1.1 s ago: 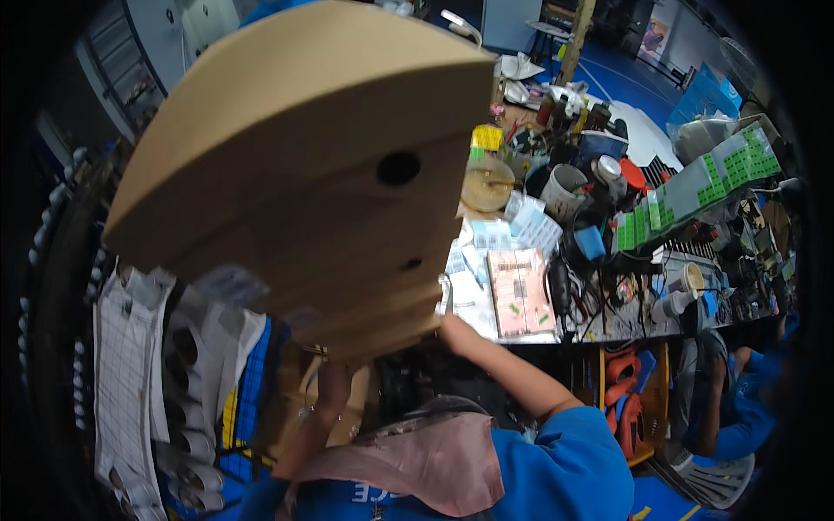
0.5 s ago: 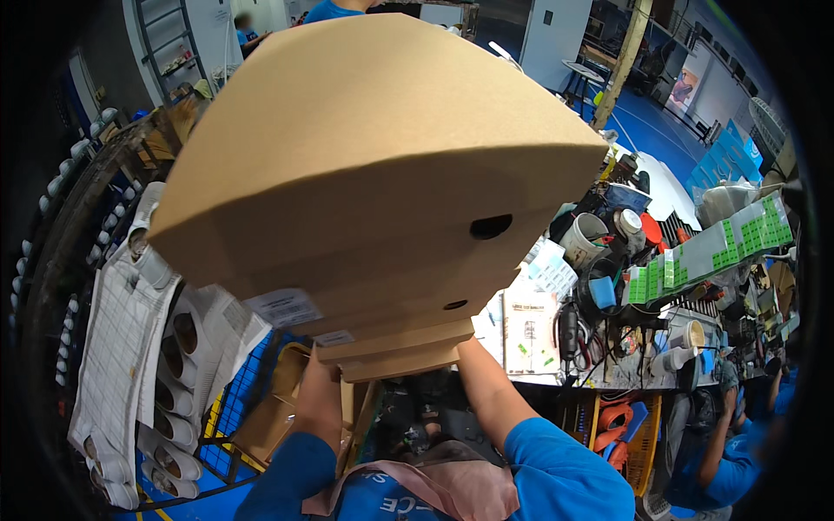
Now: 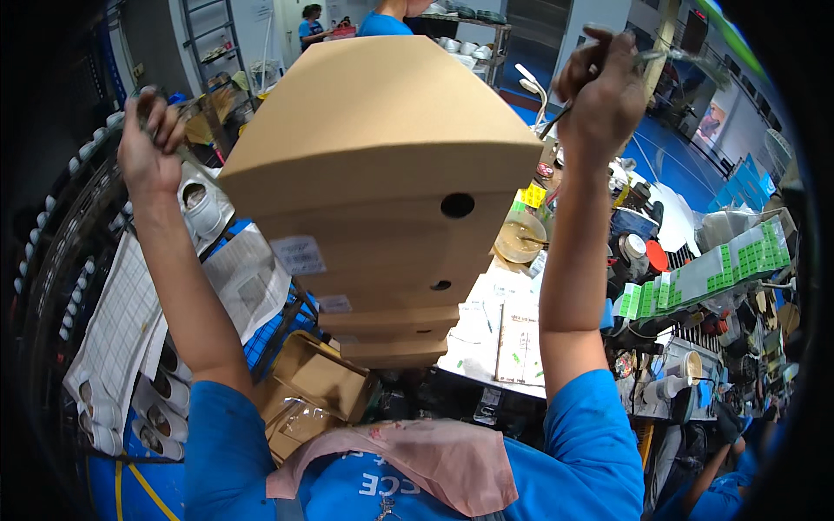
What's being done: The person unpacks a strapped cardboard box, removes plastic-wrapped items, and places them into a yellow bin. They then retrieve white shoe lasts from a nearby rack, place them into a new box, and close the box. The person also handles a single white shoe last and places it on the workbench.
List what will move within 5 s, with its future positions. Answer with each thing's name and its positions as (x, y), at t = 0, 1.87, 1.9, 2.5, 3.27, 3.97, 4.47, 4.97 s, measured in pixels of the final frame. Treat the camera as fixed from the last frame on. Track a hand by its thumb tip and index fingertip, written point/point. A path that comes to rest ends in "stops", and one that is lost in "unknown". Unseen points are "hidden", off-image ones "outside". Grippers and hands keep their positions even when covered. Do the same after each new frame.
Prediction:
stack of brown shoeboxes: (384, 215) (384, 215) (384, 215) (384, 215) (384, 215) (384, 215) (401, 199) (537, 238)
green plastic strap: (554, 124) (183, 159) (186, 146) (240, 86) (276, 64) (314, 75) (422, 91) (536, 241)
left hand: (131, 100)/(157, 90) (126, 60)/(156, 55) (137, 48)/(167, 45) outside (249, 58)/(237, 76) (202, 18)/(213, 38) (378, 38)/(370, 53) (386, 206)/(396, 218)
right hand: (625, 44)/(581, 41) (627, 31)/(602, 35) outside (269, 27)/(281, 54) (323, 15)/(326, 30) (358, 58)/(385, 66) (504, 181)/(531, 141) (713, 267)/(691, 267)

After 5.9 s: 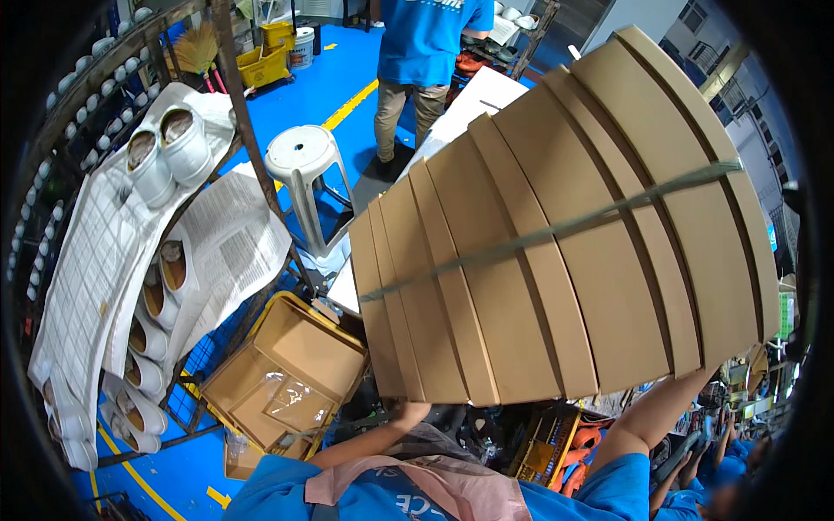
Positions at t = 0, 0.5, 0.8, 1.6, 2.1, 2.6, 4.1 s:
stack of brown shoeboxes: (554, 254) (554, 358) (548, 434) (638, 489) stops
green plastic strap: (547, 234) (424, 395) (419, 404) (651, 235) (732, 374) (692, 392) (759, 381)
left hand: (433, 384)/(434, 387) (414, 374)/(405, 377) (440, 433)/(424, 444) unknown
right hand: (768, 279)/(761, 272) (749, 90)/(727, 137) (732, 59)/(706, 86) (712, 76)/(713, 98) unknown

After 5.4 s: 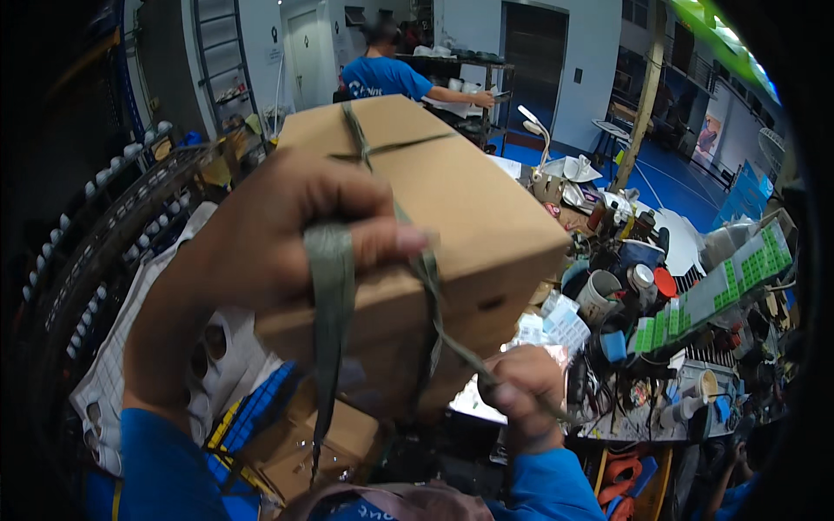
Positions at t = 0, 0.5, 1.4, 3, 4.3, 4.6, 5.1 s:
green plastic strap: (424, 267) (390, 207) (337, 205) (361, 220) (233, 195) (318, 178) (433, 160)
red-handled scissors: hidden hidden hidden hidden (589, 399) (607, 428) (422, 486)
left hand: (417, 258)/(372, 271) (436, 244)/(401, 246) (383, 265)/(387, 232) (404, 268)/(378, 269) (240, 332)/(231, 286) (270, 428)/(282, 361) (256, 468)/(284, 460)
right hand: (496, 402)/(504, 406) (465, 372)/(463, 379) (383, 187)/(397, 193) (411, 310)/(435, 298) (592, 390)/(595, 395) (602, 422)/(612, 434) (429, 494)/(428, 448)

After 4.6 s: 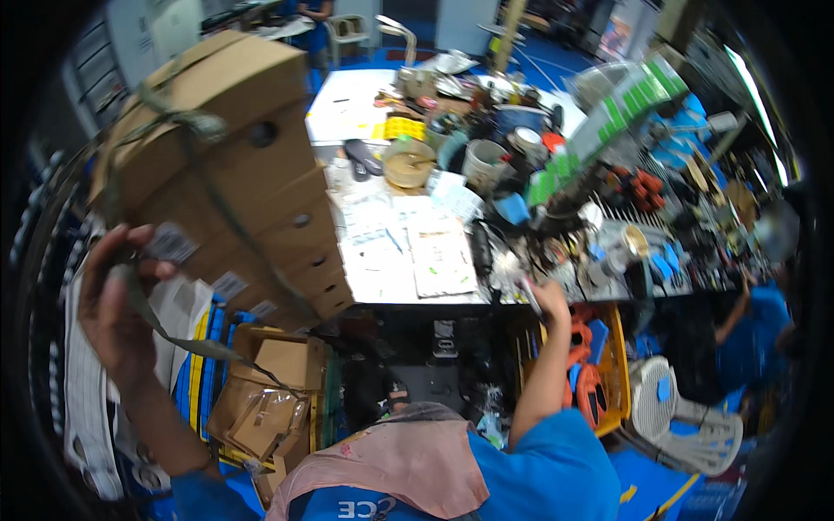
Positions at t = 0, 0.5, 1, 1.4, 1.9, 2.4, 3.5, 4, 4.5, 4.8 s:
stack of brown shoeboxes: (228, 189) (228, 189) (228, 189) (235, 177) (226, 259) outside outside outside hidden hidden
green plastic strap: (176, 124) (268, 72) (288, 62) (262, 90) (210, 308) outside outside outside hidden hidden
red-handled scissors: (529, 289) (234, 339) (415, 240) (412, 256) (411, 268) stops
left hand: (121, 287)/(121, 222) (130, 346)/(153, 338) (191, 422)/(182, 421) (204, 43)/(197, 36) (131, 175)/(116, 209) unknown
right hand: (520, 283)/(538, 296) (282, 346)/(285, 307) (406, 228)/(420, 231) (389, 253)/(402, 248) (339, 292)/(327, 313) (276, 416)/(279, 423) (359, 429)/(365, 422) (304, 374)/(305, 363) (316, 372)/(309, 370) (319, 379)/(310, 380)

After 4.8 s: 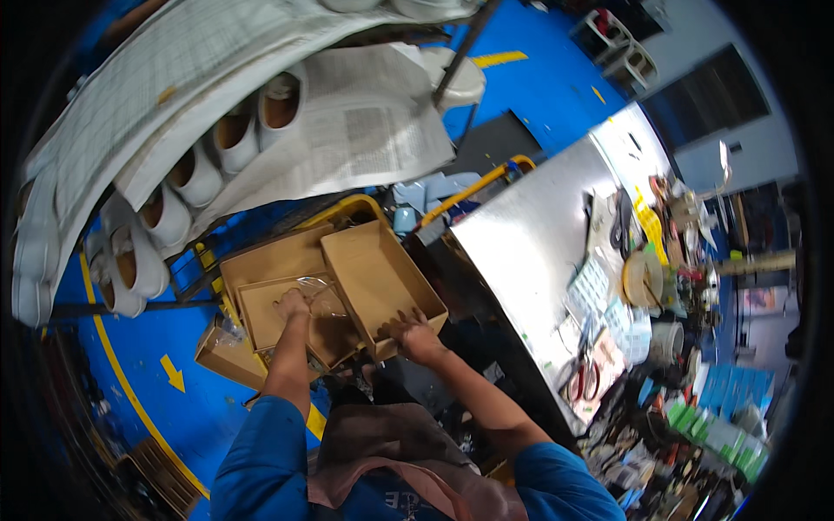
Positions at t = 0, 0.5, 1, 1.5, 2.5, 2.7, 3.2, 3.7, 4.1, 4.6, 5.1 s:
brown shoebox base: (380, 284) (556, 258) (576, 257) (541, 237) (550, 253) stops
clear plastic sheet: (317, 297) (349, 266) (526, 225) (543, 235) (527, 291) (527, 291) (527, 291) (527, 291) (453, 202) (483, 176) (555, 213)
white slip-on shoe: outside outside outside outside outside outside (600, 26) (608, 231) (517, 234) (525, 219) (528, 234)
white slip-on shoe: outside outside outside outside outside outside (654, 142) (671, 191) (542, 237) (560, 219) (622, 264)
left hand: (308, 299)/(298, 296) (345, 237)/(336, 237) (579, 310)/(572, 275) (511, 222)/(502, 192) (424, 182)/(414, 150) (300, 138)/(314, 133) (419, 49)/(497, 77) (571, 144)/(567, 159) (450, 214)/(436, 213) (487, 164)/(496, 175) (552, 298)/(555, 272)
right hand: (401, 344)/(389, 333) (504, 337)/(517, 328) (570, 253)/(570, 240) (531, 269)/(543, 227) outside outside (714, 59)/(678, 52) (625, 243)/(614, 227) (516, 244)/(503, 236) (536, 252)/(535, 248) (662, 241)/(655, 261)

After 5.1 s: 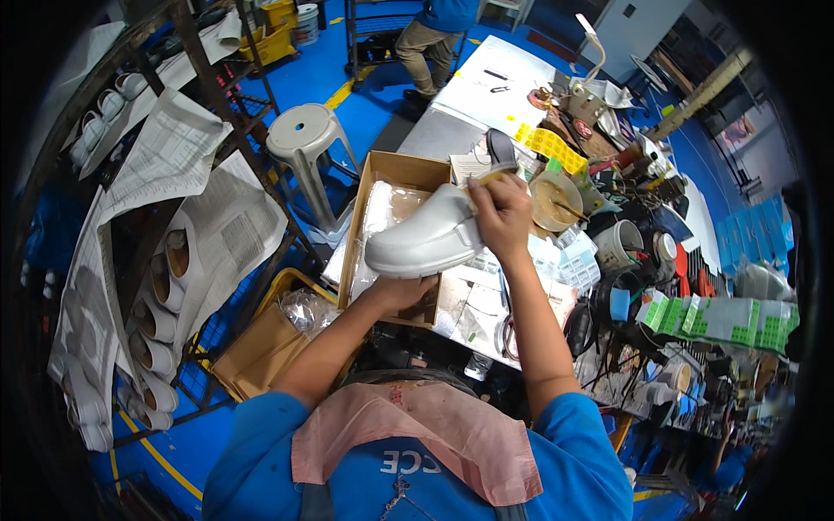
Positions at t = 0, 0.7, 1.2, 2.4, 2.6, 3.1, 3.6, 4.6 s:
brown shoebox base: (395, 234) (395, 234) (395, 234) (409, 245) (405, 280) (409, 283) (406, 286) (418, 273)
clear plastic sheet: (397, 211) (376, 257) (376, 257) hidden hidden hidden hidden hidden
white slip-on shoe: (433, 234) (412, 262) (410, 259) hidden hidden hidden hidden hidden
brown shoebox lid: (311, 367) (309, 370) (259, 385) (410, 232) (407, 270) (411, 276) (410, 278) (415, 235)
left hand: (433, 283)/(431, 257) (320, 394)/(311, 385) (221, 443)/(224, 456) (381, 285)/(358, 276) (379, 325)/(354, 299) (389, 198)/(381, 196) (393, 201)/(374, 188) (321, 437)/(291, 428)
right hand: (468, 184)/(479, 204) (385, 227)/(383, 220) (365, 366)/(364, 362) (443, 287)/(451, 288) (444, 326)/(451, 323) (445, 200)/(453, 201) (441, 194)/(458, 193) (383, 251)/(388, 216)

